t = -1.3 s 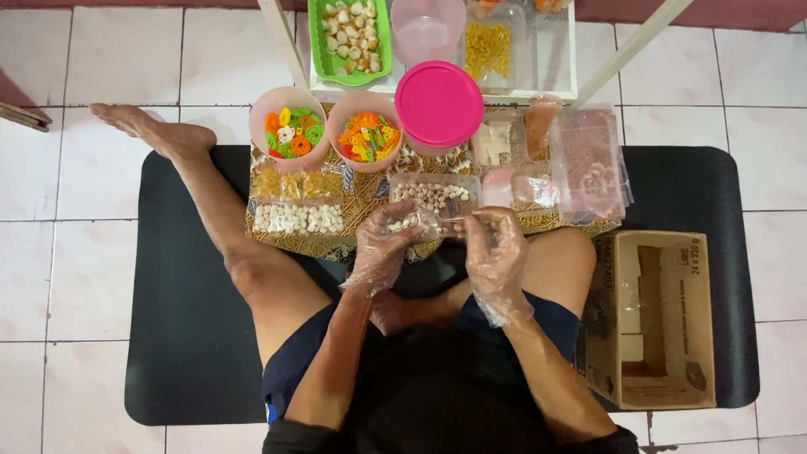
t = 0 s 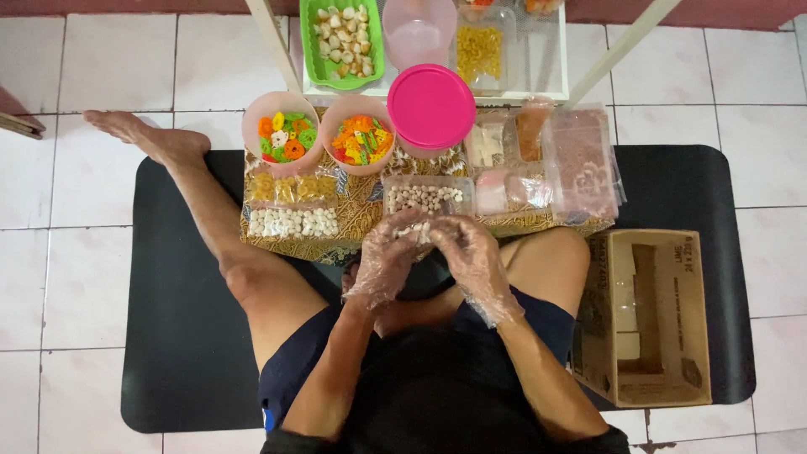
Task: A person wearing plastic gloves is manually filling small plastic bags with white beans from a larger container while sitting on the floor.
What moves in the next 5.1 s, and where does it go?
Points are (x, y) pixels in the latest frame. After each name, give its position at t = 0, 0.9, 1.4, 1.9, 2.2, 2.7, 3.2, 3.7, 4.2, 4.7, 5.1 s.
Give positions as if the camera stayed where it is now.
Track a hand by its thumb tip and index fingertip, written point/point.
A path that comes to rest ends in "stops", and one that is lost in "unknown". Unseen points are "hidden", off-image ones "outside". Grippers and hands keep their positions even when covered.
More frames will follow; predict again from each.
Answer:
small clear plastic bag of white beans: (414, 232) (379, 235) (381, 232) (374, 232) (370, 240) (372, 231) (376, 232) (373, 230) (374, 233) (372, 234) (381, 233)
left hand: (416, 237)/(413, 214) (398, 247)/(380, 216) (393, 242)/(380, 214) (384, 237)/(373, 220) (371, 228)/(364, 222) (377, 229)/(368, 219) (370, 231)/(366, 216) (365, 231)/(365, 216) (364, 230)/(366, 218) (394, 244)/(369, 215) (402, 243)/(379, 215)
right hand: (432, 231)/(436, 222) (453, 211)/(453, 219) (437, 222)/(432, 197) (431, 205)/(431, 198) (444, 213)/(445, 195) (446, 203)/(441, 199) (425, 208)/(423, 200) (432, 211)/(432, 207) (421, 210)/(422, 208) (432, 201)/(434, 198) (422, 205)/(424, 194)

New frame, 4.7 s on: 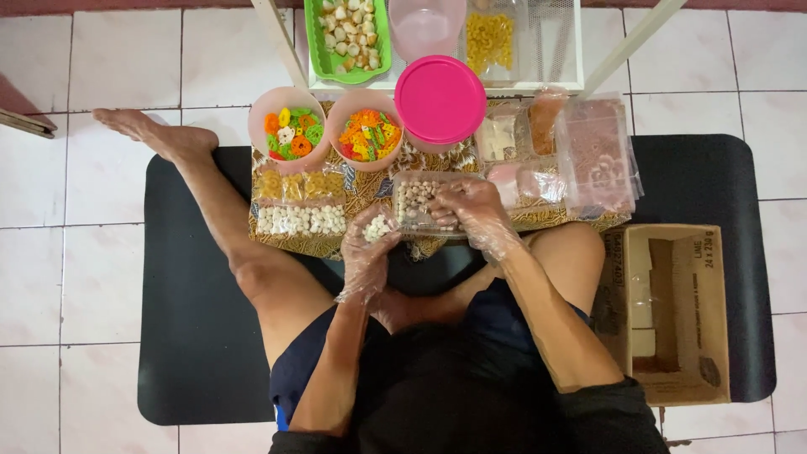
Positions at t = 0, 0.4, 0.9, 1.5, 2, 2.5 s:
small clear plastic bag of white beans: (377, 228) (386, 228) (390, 226) stops
left hand: (400, 238)/(374, 210) (408, 237)/(384, 210) (414, 239)/(391, 209) stops
right hand: (438, 194)/(439, 191) (428, 199)/(430, 187) (424, 203)/(423, 196) (424, 204)/(424, 198) (428, 212)/(429, 206) (426, 223)/(427, 216)

